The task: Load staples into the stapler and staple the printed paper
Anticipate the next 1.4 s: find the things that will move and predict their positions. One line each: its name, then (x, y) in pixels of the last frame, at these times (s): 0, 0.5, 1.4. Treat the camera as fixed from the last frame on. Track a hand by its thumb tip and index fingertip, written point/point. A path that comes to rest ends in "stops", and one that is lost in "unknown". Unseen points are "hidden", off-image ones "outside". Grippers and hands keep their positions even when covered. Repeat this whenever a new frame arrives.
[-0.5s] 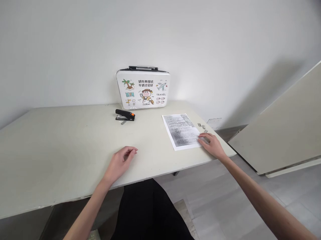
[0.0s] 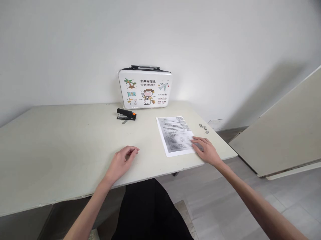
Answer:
printed paper: (176, 135) (160, 146) (125, 153)
left hand: (137, 151)/(139, 153) (139, 153)/(139, 154) (121, 161)/(121, 148)
right hand: (194, 145)/(191, 142) (180, 155)/(177, 152) (163, 161)/(157, 157)

